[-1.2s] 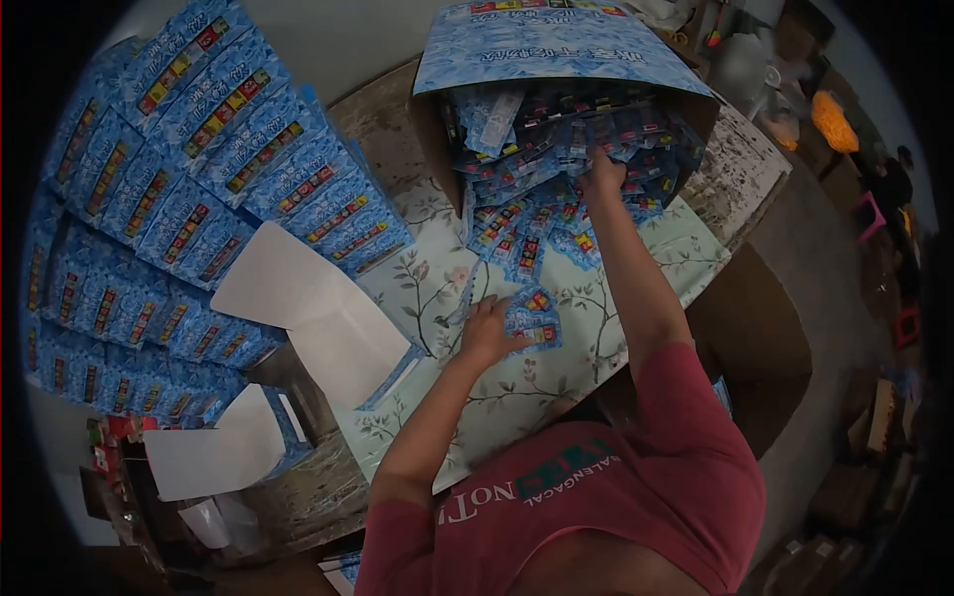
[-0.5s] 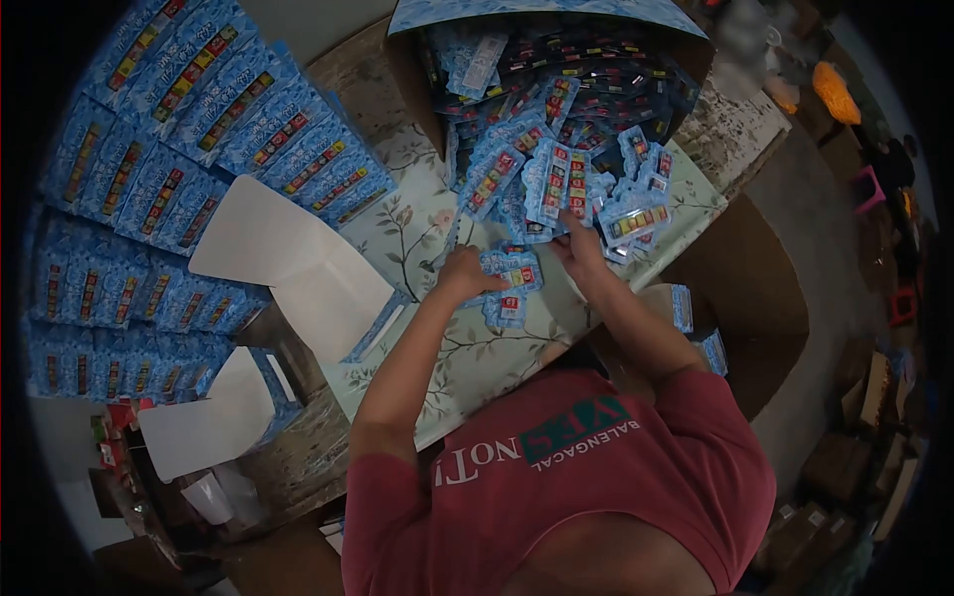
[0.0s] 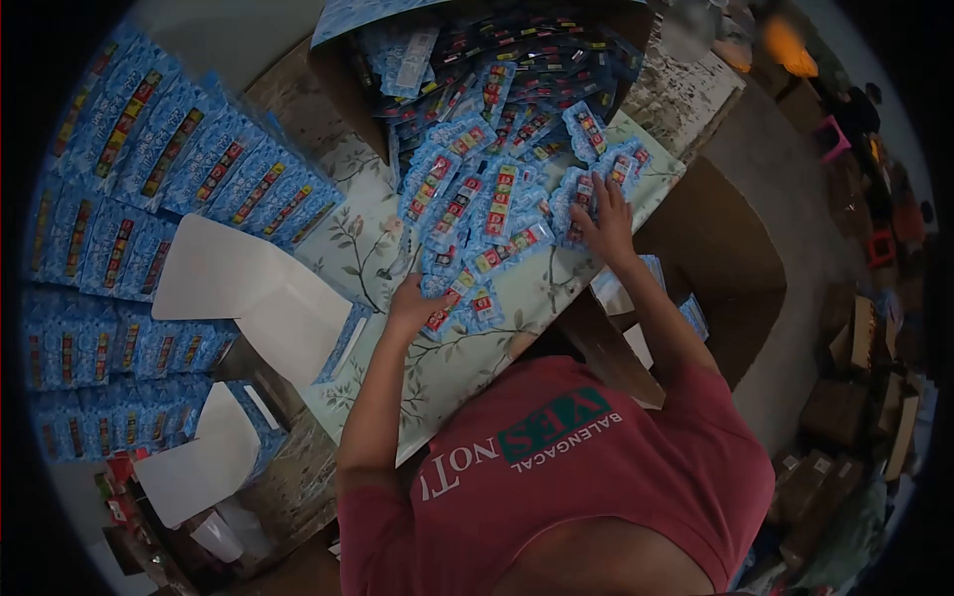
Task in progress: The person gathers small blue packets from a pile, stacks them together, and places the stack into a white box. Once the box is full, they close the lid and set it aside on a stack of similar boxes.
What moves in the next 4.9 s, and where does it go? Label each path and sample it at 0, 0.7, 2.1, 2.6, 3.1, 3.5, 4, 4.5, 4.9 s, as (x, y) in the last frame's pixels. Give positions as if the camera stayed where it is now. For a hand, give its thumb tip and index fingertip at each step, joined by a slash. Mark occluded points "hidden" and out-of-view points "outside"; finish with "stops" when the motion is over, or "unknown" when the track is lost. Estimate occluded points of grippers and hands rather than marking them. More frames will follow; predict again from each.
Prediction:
stack of small blue packets: (477, 307) (480, 294) (456, 329) (462, 367) (465, 360) (447, 349) (452, 345) stops
small blue packet: hidden hidden hidden hidden hidden (406, 299) (406, 299) (406, 299) (391, 320)
small blue packet: hidden hidden (384, 291) (384, 291) (384, 291) (384, 291) (399, 251) (395, 238) (404, 236)
small blue packet: hidden hidden hidden hidden (464, 304) (443, 326) hidden hidden hidden
left hand: (453, 300)/(435, 283) (381, 345)/(377, 337) (429, 340)/(417, 330) (443, 397)/(434, 392) (460, 384)/(434, 343) (440, 367)/(414, 338) (448, 371)/(425, 335) stops
right hand: (568, 215)/(588, 178) (507, 280)/(502, 244) (459, 167)/(452, 144) (452, 304)/(451, 293) (467, 234)/(441, 222) (444, 309)/(445, 297) (437, 247)/(407, 224) (424, 248)/(416, 210) (458, 276)/(441, 259)

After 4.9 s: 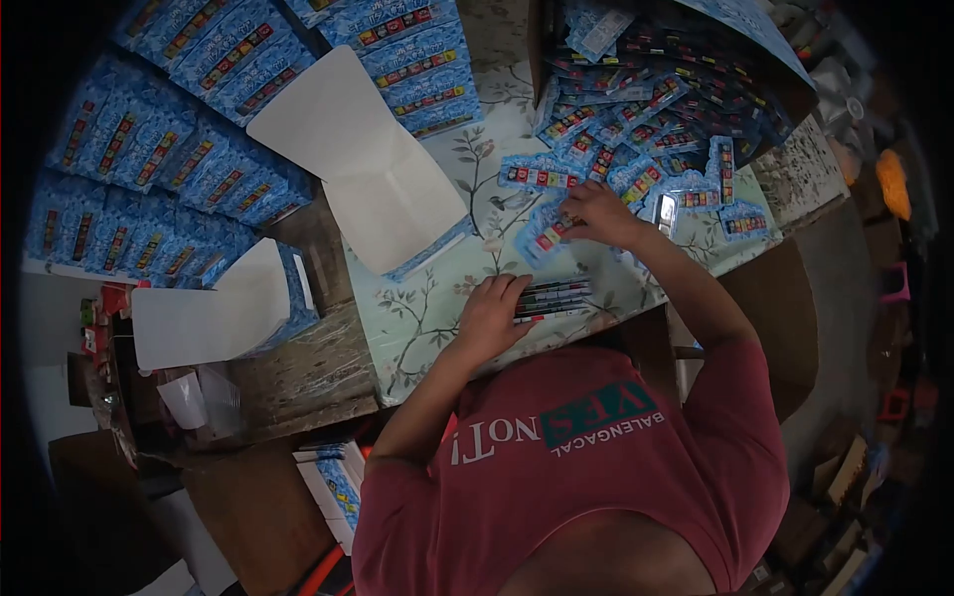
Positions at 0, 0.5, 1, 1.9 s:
stack of small blue packets: (553, 297) (546, 268) (545, 293) (374, 171)
small blue packet: (538, 176) (536, 180) (532, 264) hidden
left hand: (531, 323)/(529, 278) (530, 298)/(511, 236) (529, 321)/(515, 268) (350, 258)/(349, 243)
right hand: (571, 236)/(565, 213) (533, 184)/(547, 145) (541, 283)/(535, 251) (395, 200)/(400, 130)

